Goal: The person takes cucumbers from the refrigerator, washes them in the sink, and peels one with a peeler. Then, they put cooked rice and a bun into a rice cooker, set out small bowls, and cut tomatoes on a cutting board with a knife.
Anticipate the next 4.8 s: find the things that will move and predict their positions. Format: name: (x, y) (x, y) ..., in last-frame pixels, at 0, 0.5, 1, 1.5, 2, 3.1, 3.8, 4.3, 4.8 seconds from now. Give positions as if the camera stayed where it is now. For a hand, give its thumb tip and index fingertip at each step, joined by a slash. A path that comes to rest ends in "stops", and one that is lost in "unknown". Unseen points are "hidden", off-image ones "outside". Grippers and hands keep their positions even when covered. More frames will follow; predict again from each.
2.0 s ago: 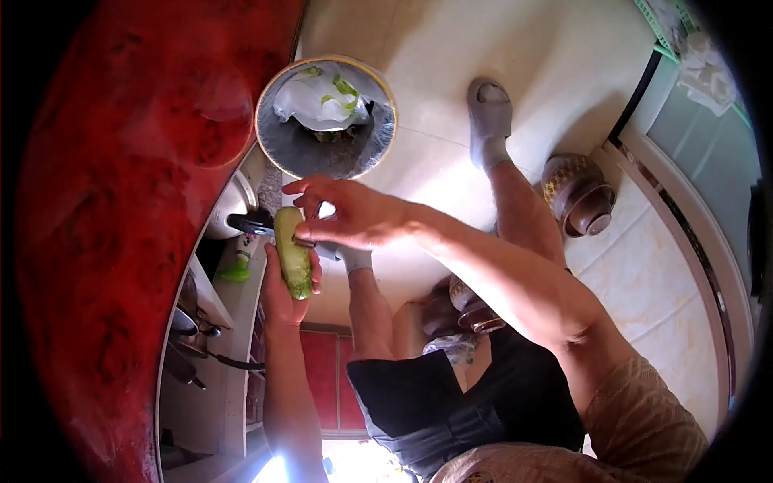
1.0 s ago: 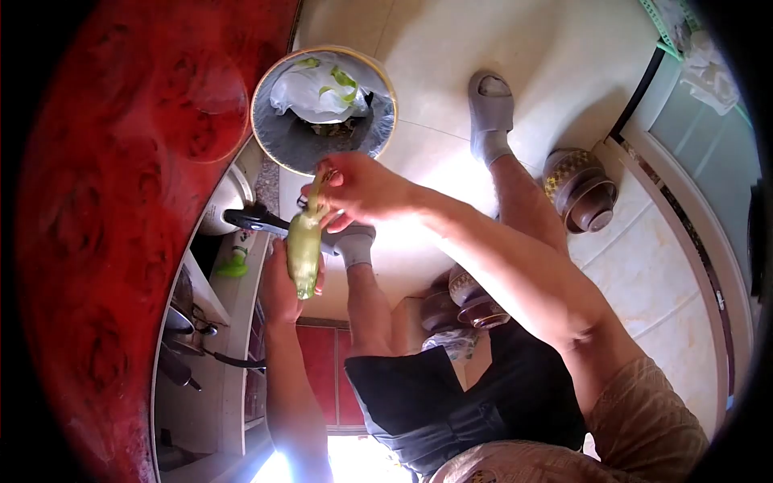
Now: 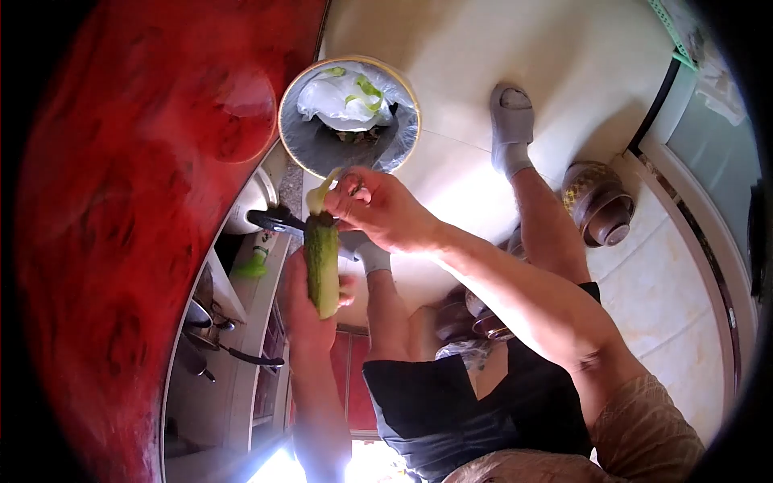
partly peeled cucumber: (321, 264) (312, 267) (315, 245) (312, 242) (324, 264) (303, 246) (313, 242) (313, 275) (324, 261)
small metal peeler: (347, 191) (337, 194) (336, 226) (332, 234) (340, 191) (348, 171) (325, 207) (339, 173) (328, 145)
left hand: (280, 261)/(311, 251) (285, 252)/(324, 260) (291, 235)/(318, 239) (291, 233)/(313, 229) (303, 249)/(331, 252) (287, 235)/(320, 231) (293, 237)/(317, 237) (293, 268)/(328, 269) (304, 280)/(320, 237)
right hand: (330, 196)/(338, 204) (323, 202)/(330, 210) (323, 243)/(330, 229) (318, 246)/(328, 234) (324, 206)/(333, 212) (336, 186)/(332, 182) (312, 223)/(324, 222) (327, 172)/(337, 185) (322, 146)/(328, 145)

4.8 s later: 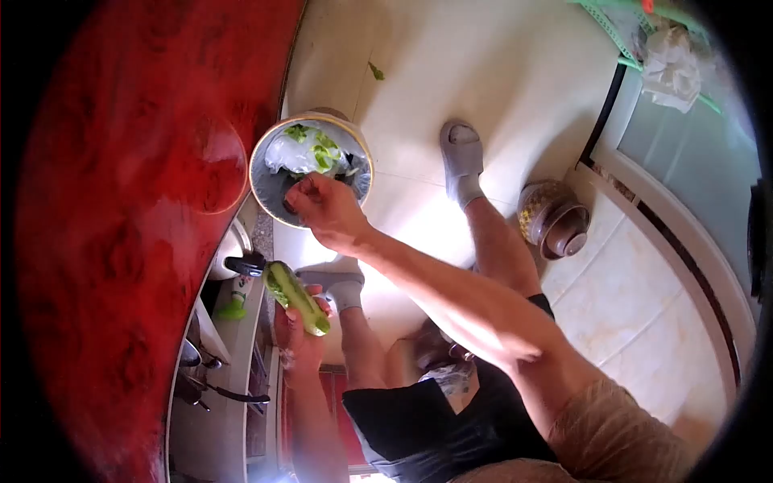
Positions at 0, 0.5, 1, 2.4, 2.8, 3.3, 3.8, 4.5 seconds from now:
partly peeled cucumber: (297, 298) (422, 221) (475, 186) outside outside outside outside outside
small metal peeler: (294, 197) (429, 210) (482, 182) hidden outside outside outside outside
left hand: (282, 315)/(293, 277) (341, 216)/(353, 223) (383, 71)/(371, 78) outside outside outside outside outside
right hand: (288, 199)/(294, 197) (432, 204)/(417, 210) (483, 188)/(468, 185) (330, 414)/(351, 405) outside outside outside outside

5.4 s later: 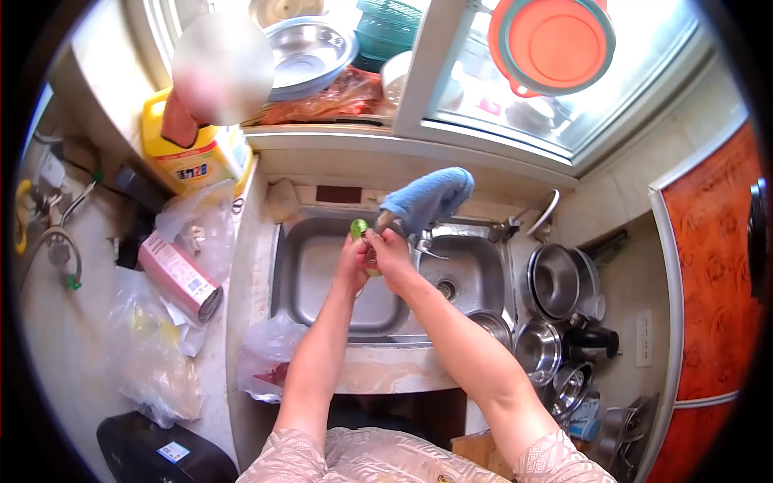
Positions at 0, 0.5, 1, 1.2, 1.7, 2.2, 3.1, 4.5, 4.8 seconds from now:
partly peeled cucumber: (364, 245) (368, 244) (355, 295) (355, 294) (364, 292) (357, 267) (369, 267) (430, 344) (471, 452)
small metal peeler: (372, 251) (365, 243) (388, 283) (394, 294) (191, 361) (194, 357) hidden hidden hidden
left hand: (361, 233)/(367, 229) (374, 225)/(375, 230) (337, 279)/(348, 289) (340, 282)/(350, 292) (348, 275)/(356, 280) (340, 247)/(355, 252) (379, 242)/(377, 253) (433, 355)/(433, 341) (468, 459)/(473, 447)
right hand: (368, 231)/(364, 238) (369, 238)/(365, 243) (385, 279)/(389, 277) (398, 286)/(403, 283) (209, 359)/(212, 354) (298, 292)/(298, 287) (412, 264)/(408, 271) outside outside

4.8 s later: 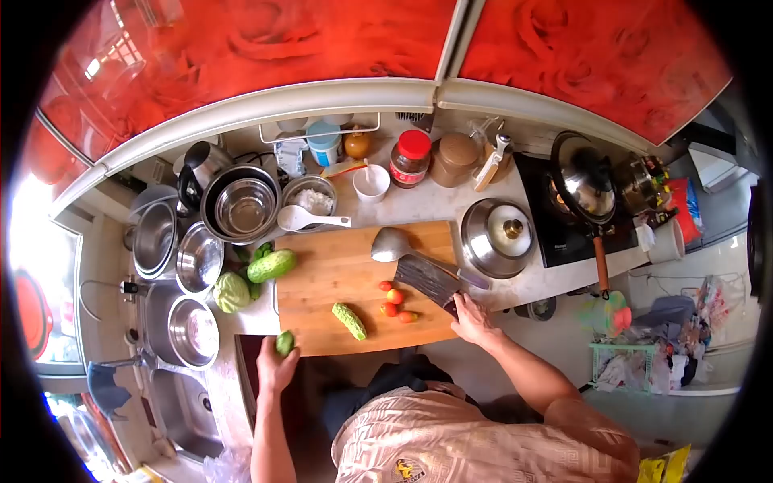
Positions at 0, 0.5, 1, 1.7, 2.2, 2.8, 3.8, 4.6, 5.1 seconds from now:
partly peeled cucumber: (284, 347) (350, 305) (311, 332) (293, 323) (303, 339) (308, 285) stops
cleaver with dark handle: (429, 281) (420, 290) (348, 334) (345, 317) (338, 333) (363, 312) (366, 336) (387, 273) (382, 270)
short pale bumpy cucumber piece: (349, 321) (372, 306) (369, 300) (369, 300) (369, 300) (369, 300) (369, 300) (361, 306) (307, 321)
cucumber end pieces: hidden hidden hidden (313, 291) (313, 291) (313, 291) hidden (334, 332) (279, 358)
left hand: (294, 349)/(282, 342) (355, 292)/(349, 299) (318, 341)/(304, 325) (298, 323)/(290, 316) (306, 349)/(293, 340) (308, 295)/(294, 284) (332, 333)/(328, 322) (361, 320)/(347, 319) (277, 338)/(292, 332)
right hand: (454, 319)/(458, 296) (437, 318)/(447, 317) (359, 350)/(369, 344) (362, 343)/(371, 338) (359, 356)/(368, 349) (393, 344)/(400, 329) (392, 354)/(396, 341) (411, 299)/(417, 288) (410, 298)/(414, 284)

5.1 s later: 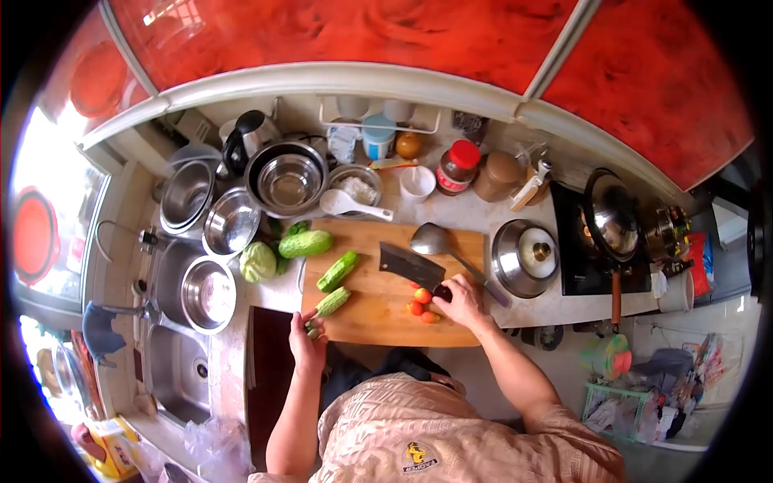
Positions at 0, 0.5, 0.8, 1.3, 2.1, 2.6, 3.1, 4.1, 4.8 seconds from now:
cucumber end pieces: (312, 328) (511, 333) (524, 364) hidden hidden hidden hidden hidden hidden
white rice paddle: (349, 204) (349, 204) (349, 204) (349, 204) (349, 204) (372, 181) (348, 212) (284, 300) (283, 300)
small steel rice bowl: (354, 188) (354, 188) (354, 188) (354, 188) (354, 188) (354, 188) (369, 193) (296, 347) (293, 348)
clump of cooked rice: (356, 191) (356, 191) (356, 191) (356, 191) (356, 191) (356, 191) (340, 234) (302, 349) (300, 351)
left hand: (298, 315)/(314, 311) (412, 327)/(414, 311) (408, 320)/(408, 314) (442, 326)/(436, 323) (268, 357)/(267, 353) (309, 419)/(306, 416) (335, 422)/(329, 418) outside outside
right hand: (437, 299)/(443, 286) (419, 315)/(413, 322) (473, 363)/(471, 362) (566, 355)/(560, 356) (404, 241)/(408, 237) (389, 203)/(392, 198) (389, 200)/(390, 201) (314, 339)/(305, 336) (310, 343)/(302, 338)

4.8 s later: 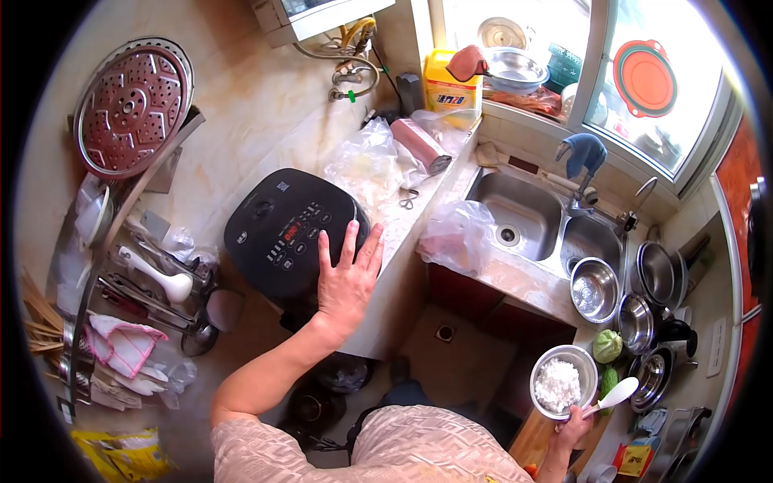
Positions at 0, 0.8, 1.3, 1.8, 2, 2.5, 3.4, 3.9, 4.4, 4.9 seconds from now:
white rice paddle: (614, 396) (605, 373) (590, 355) (589, 352) (579, 335) (484, 200) (289, 194) (302, 216) (269, 213) (275, 216)
small steel rice bowl: (564, 382) (543, 370) (526, 359) (522, 356) (507, 347) (389, 269) (255, 209) (259, 210) (261, 198) (271, 209)
clump of cooked rice: (558, 385) (538, 374) (520, 364) (518, 359) (500, 350) (373, 271) (249, 211) (272, 229) (292, 248) (292, 248)
black rice cooker lid: (290, 232) (290, 232) (290, 232) (277, 225) (252, 162) (218, 162) stops
left hand: (364, 271)/(379, 241) (378, 316)/(376, 292) (353, 259)/(370, 226) (343, 246)/(342, 187) (253, 159)/(235, 130) (280, 280)/(292, 265) (238, 231)/(231, 236) (242, 232)/(237, 239) (232, 215)/(222, 226) (240, 221)/(234, 231)
right hand: (575, 406)/(580, 400) (561, 393)/(564, 389) (546, 378)/(552, 378) (545, 374)/(551, 374) (532, 364)/(535, 361) (419, 270)/(413, 254) (321, 206)/(327, 203) (350, 215)/(353, 213) (313, 210)/(314, 209) (311, 212)/(307, 210)

